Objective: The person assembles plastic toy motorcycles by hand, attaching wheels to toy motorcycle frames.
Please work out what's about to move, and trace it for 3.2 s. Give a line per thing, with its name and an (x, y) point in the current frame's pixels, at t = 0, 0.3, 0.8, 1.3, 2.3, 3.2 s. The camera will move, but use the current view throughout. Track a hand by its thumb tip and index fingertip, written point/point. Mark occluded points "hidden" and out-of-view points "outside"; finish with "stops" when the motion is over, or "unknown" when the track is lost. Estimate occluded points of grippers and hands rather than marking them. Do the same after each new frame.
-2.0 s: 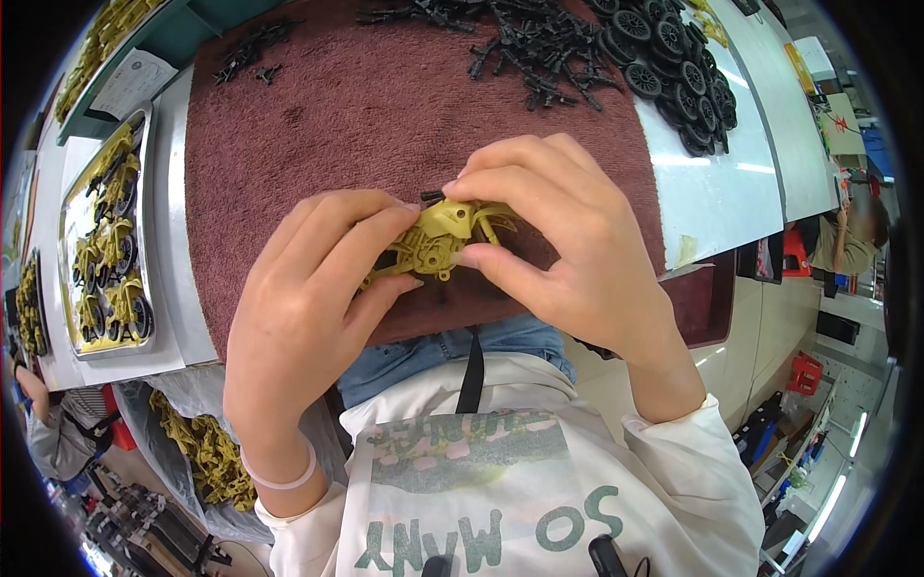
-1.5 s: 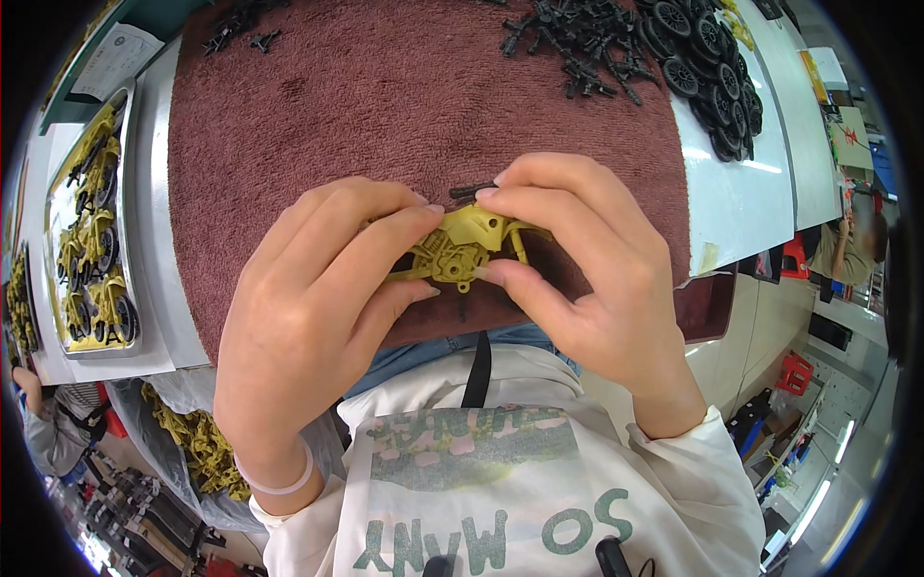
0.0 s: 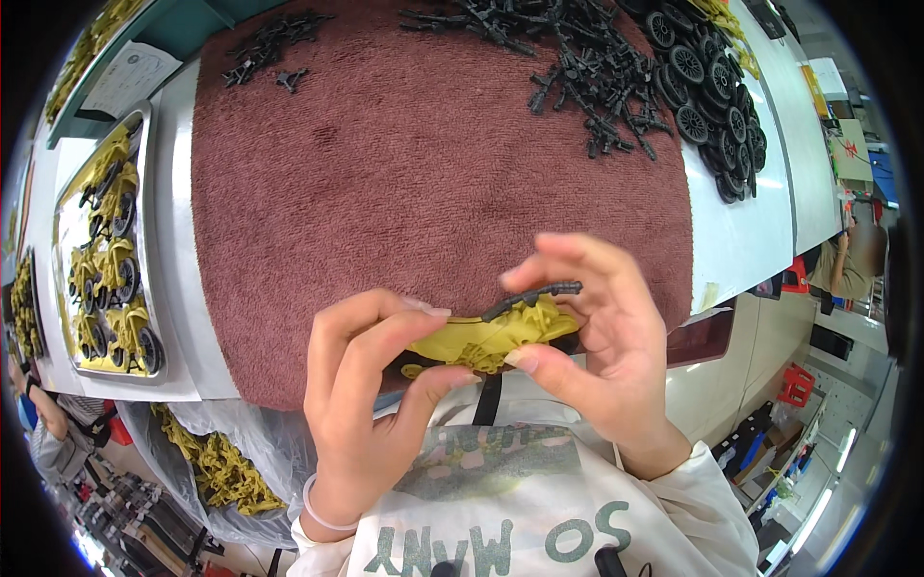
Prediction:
yellow toy motorcycle with black wheels: (484, 339) (471, 368) (487, 397) (515, 411) (491, 388) (80, 214)
left hand: (467, 372)/(427, 312) (437, 401)/(391, 344) (493, 463)/(437, 377) (459, 421)/(419, 382) (422, 415)/(412, 403) (84, 200)/(62, 217)
right hand: (513, 362)/(548, 243) (512, 397)/(529, 302) (517, 414)/(498, 367) (497, 405)/(485, 381) (455, 443)/(451, 380) (457, 400)/(441, 264)

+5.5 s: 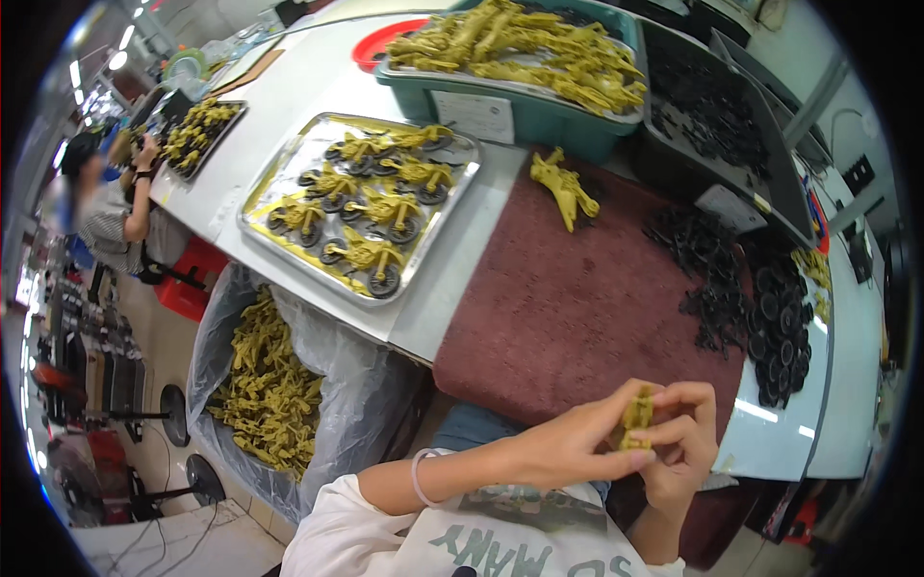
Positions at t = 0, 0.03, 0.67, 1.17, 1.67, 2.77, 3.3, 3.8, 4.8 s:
yellow motorcycle frame half: (631, 418) (623, 412) (531, 316) (528, 327) (516, 334) stops
yellow motorcycle frame half: (644, 415) (652, 411) (629, 368) (633, 353) (616, 350) (635, 321) (535, 294) stops
yellow motorcycle frame half: (564, 190) (564, 190) (564, 190) (564, 190) (564, 190) (459, 305) (469, 395) (593, 443) (624, 469)
yellow motorcycle frame half: (560, 185) (560, 185) (560, 185) (560, 185) (560, 185) (463, 311) (466, 394) (578, 438) (613, 465)
left hand: (649, 449)/(659, 396) (645, 442)/(653, 396) (524, 330)/(511, 275) (506, 348)/(528, 303) (500, 325)/(535, 289) (473, 273)/(467, 252) (478, 382)/(480, 351) (583, 482)/(605, 364) (612, 467)/(638, 438)
right hand: (626, 451)/(643, 432) (623, 449)/(643, 433) (641, 379)/(660, 360) (648, 370)/(659, 359) (625, 380)/(630, 361) (625, 348)/(640, 311) (530, 374)/(526, 324) (567, 473)/(572, 455) (606, 485)/(629, 461)

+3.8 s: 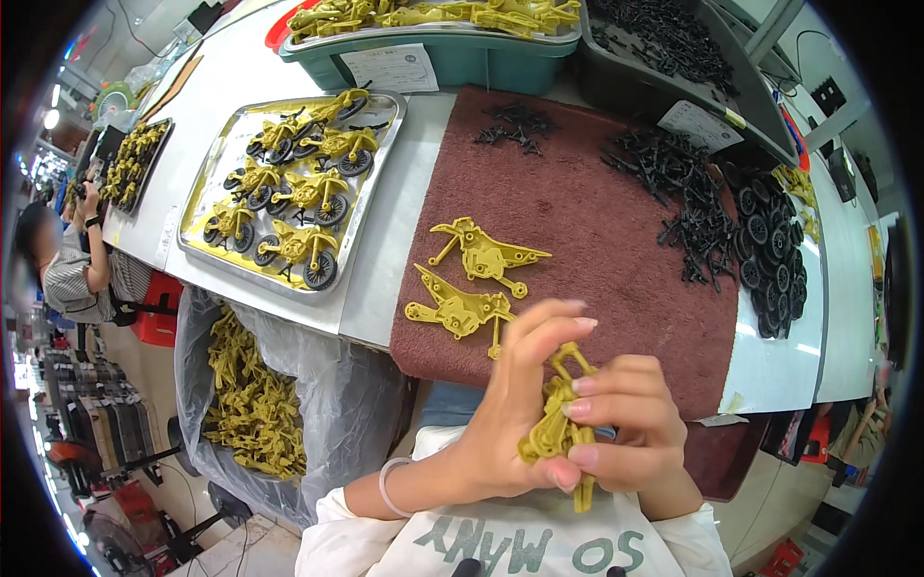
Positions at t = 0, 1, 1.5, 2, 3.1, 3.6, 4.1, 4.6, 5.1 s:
yellow motorcycle frame half: (575, 426) (618, 445) (729, 390) (611, 329) (596, 309) (599, 334) stops
yellow motorcycle frame half: (554, 426) (604, 445) (524, 390) (493, 373) (634, 345) (620, 269) (592, 280) (601, 285) (601, 285)
left hand: (565, 483)/(577, 326) (603, 447)/(630, 402) (514, 403)/(564, 380) (462, 372)/(479, 294) (611, 399)/(631, 317) (569, 359)/(602, 328) (440, 233)/(456, 192) (510, 19)/outside (522, 48)/(491, 8)
right hand: (552, 458)/(550, 447) (598, 468)/(621, 439) (748, 412)/(750, 386) (595, 377)/(598, 355) (598, 364)/(614, 275) (614, 273)/(606, 234) (584, 291)/(586, 257) (620, 276)/(620, 244) (650, 261)/(648, 240)

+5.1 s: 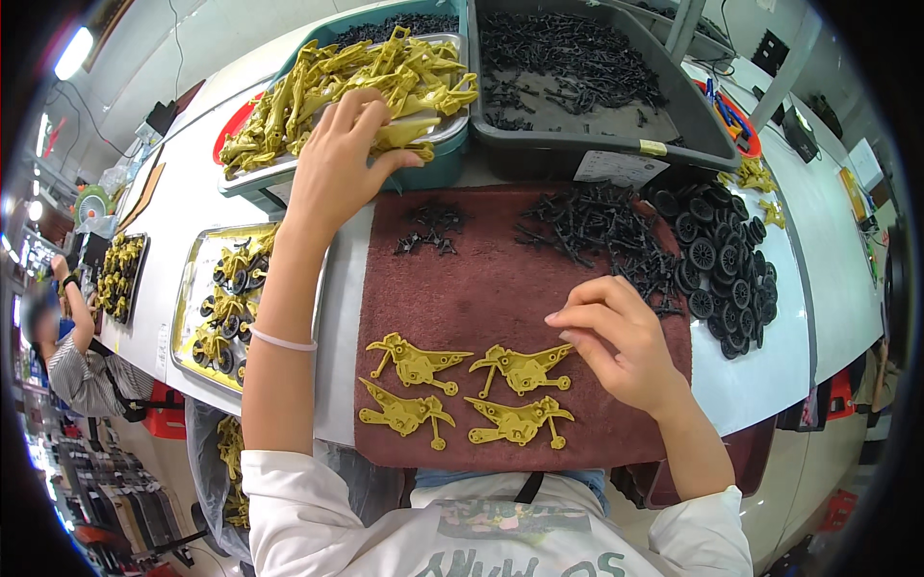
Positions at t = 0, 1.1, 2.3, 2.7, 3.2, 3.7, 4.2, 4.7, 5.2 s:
yellow motorcycle frame half: (518, 420) (518, 420) (518, 420) (518, 420) (524, 411) (494, 412) (476, 411) stops
yellow motorcycle frame half: (401, 134) (636, 442) (626, 395) (613, 353) (614, 358) (614, 358) (614, 358) (614, 358) (601, 362)
yellow motorcycle frame half: (397, 141) (424, 480) (448, 417) (493, 422) (628, 418) (630, 410) (649, 393) (622, 425) (581, 419)
left hand: (417, 151)/(381, 117) (430, 501)/(503, 442) (439, 436)/(409, 411) (471, 437)/(433, 406) (525, 441)/(543, 420) (490, 442)/(511, 424) (535, 426)/(552, 385) (508, 416)/(527, 380) (462, 410)/(468, 360)
right hand: (571, 335)/(562, 319) (653, 462)/(684, 436) (643, 408)/(651, 380) (630, 371)/(638, 341) (632, 418)/(635, 401) (635, 412)/(649, 385) (638, 414)/(657, 356) (621, 424)/(623, 400) (601, 394)/(589, 363)

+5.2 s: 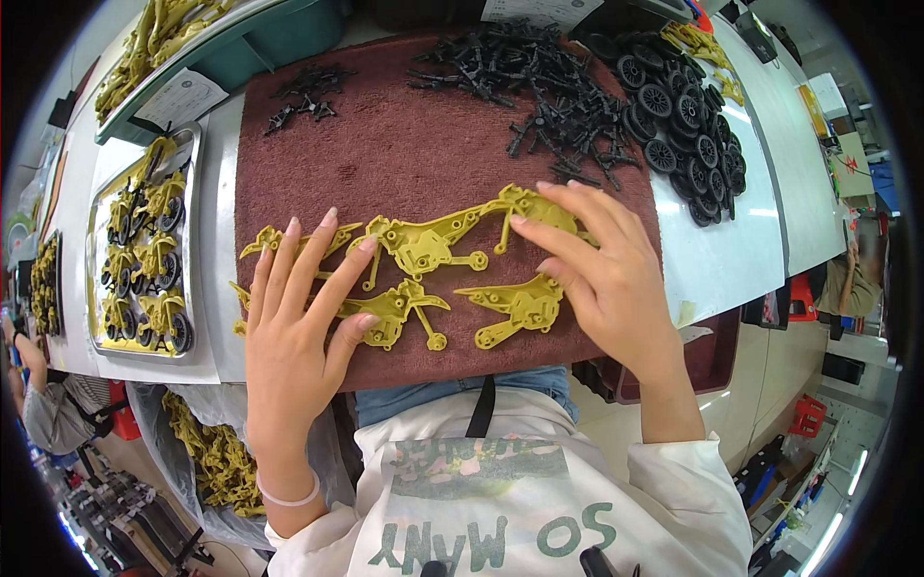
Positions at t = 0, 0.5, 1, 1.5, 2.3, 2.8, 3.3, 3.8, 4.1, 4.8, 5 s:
yellow motorcycle frame half: (289, 248) (275, 271) stops
yellow two-piece motorcycle frame: hidden hidden hidden (189, 13) (208, 47) (505, 372) (452, 496) (450, 432) (538, 385) (605, 311) (639, 313)
left hand: (368, 313)/(362, 245) (419, 318)/(410, 237) (323, 228)/(306, 145) (199, 7)/outside (147, 71)/(198, 43) (551, 442)/(510, 303) (479, 529)/(500, 399) (464, 514)/(449, 336) (190, 61)/(186, 29) unknown
right hand: (547, 268)/(523, 226) (532, 329)/(515, 267) (540, 335)/(546, 255) (573, 298)/(574, 250) (561, 324)/(575, 259) (504, 413)/(488, 416) (515, 458)/(532, 440) (471, 431)/(457, 438) (547, 412)/(582, 378) (631, 339)/(647, 288) (659, 321)/(661, 277)

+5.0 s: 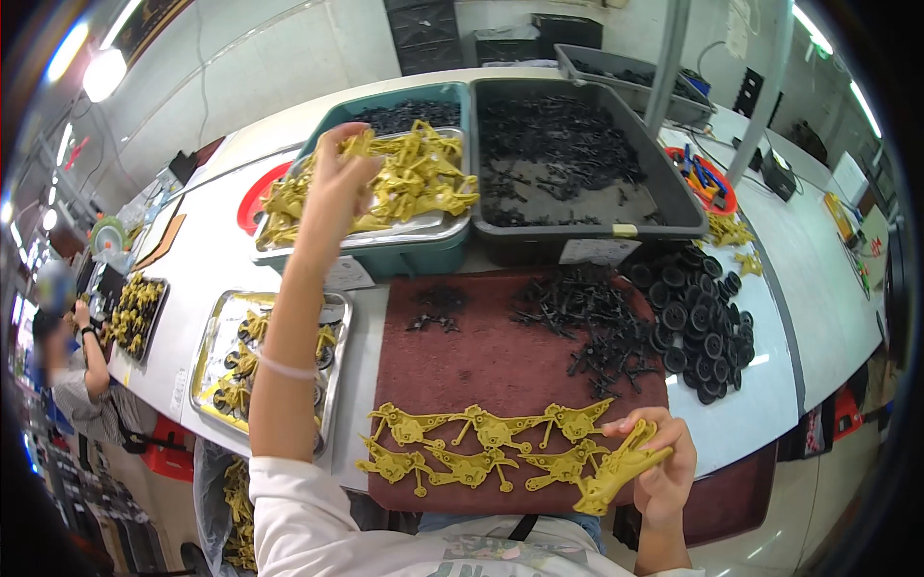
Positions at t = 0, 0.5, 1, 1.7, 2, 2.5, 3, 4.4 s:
yellow two-piece motorcycle frame: (621, 467) (623, 470) (763, 288) (743, 270) (743, 270) (743, 270) hidden hidden
yellow two-piece motorcycle frame: (357, 147) (595, 447) (593, 474) (588, 511) (545, 532) (543, 525) stops
left hand: (380, 161)/(363, 136) (587, 500)/(642, 414) (561, 513)/(575, 437) (572, 547)/(577, 458) (553, 530)/(556, 476) outside/(568, 520) (575, 556)/(570, 521) (573, 552)/(563, 524)
right hand: (632, 471)/(640, 447) (597, 461)/(609, 415) (760, 260)/(774, 251) (581, 529)/(592, 464) (546, 545)/(546, 516) (742, 292)/(737, 280) (723, 268)/(715, 259) (669, 251)/(664, 241)

